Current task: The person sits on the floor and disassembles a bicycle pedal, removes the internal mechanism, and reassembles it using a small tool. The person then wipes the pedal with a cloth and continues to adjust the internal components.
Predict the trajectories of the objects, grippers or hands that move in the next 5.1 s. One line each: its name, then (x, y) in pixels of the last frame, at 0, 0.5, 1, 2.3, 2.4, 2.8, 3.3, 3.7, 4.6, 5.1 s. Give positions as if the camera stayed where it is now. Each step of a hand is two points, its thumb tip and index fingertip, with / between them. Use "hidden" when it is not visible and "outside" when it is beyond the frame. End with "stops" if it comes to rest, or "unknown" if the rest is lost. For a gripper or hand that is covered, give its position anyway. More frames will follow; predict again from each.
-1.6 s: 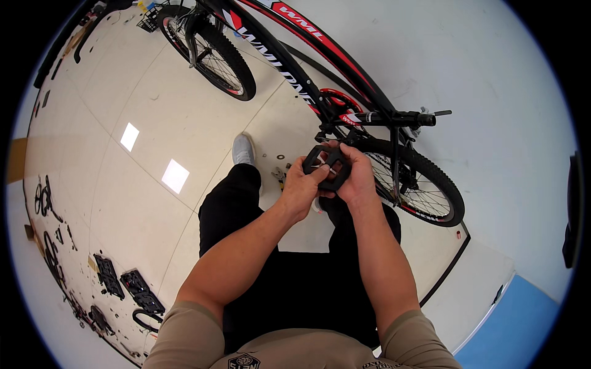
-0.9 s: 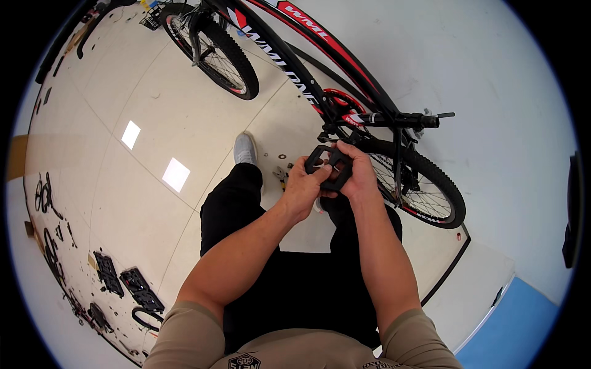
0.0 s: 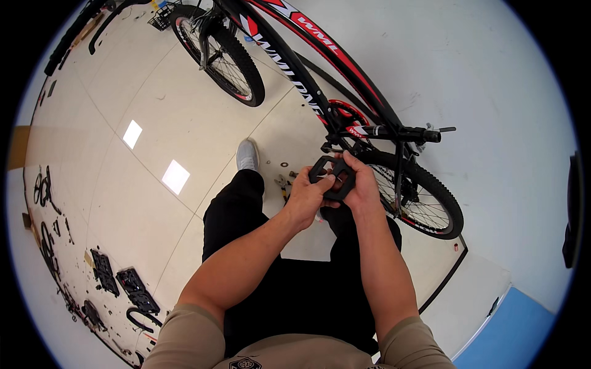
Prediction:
left hand: (333, 175)/(325, 172) (332, 175)/(326, 171) (333, 179)/(326, 170) (332, 183)/(322, 166) (332, 182)/(322, 168) (330, 163)/(324, 156) (343, 167)/(337, 167) (340, 163)/(336, 167) stops
right hand: (347, 153)/(338, 156) (346, 153)/(337, 155) (350, 153)/(337, 154) (345, 154)/(341, 154) (345, 154)/(342, 154) (344, 152)/(343, 158) (346, 168)/(339, 159) (351, 155)/(346, 149) (346, 154)/(341, 149) (346, 155)/(340, 148)

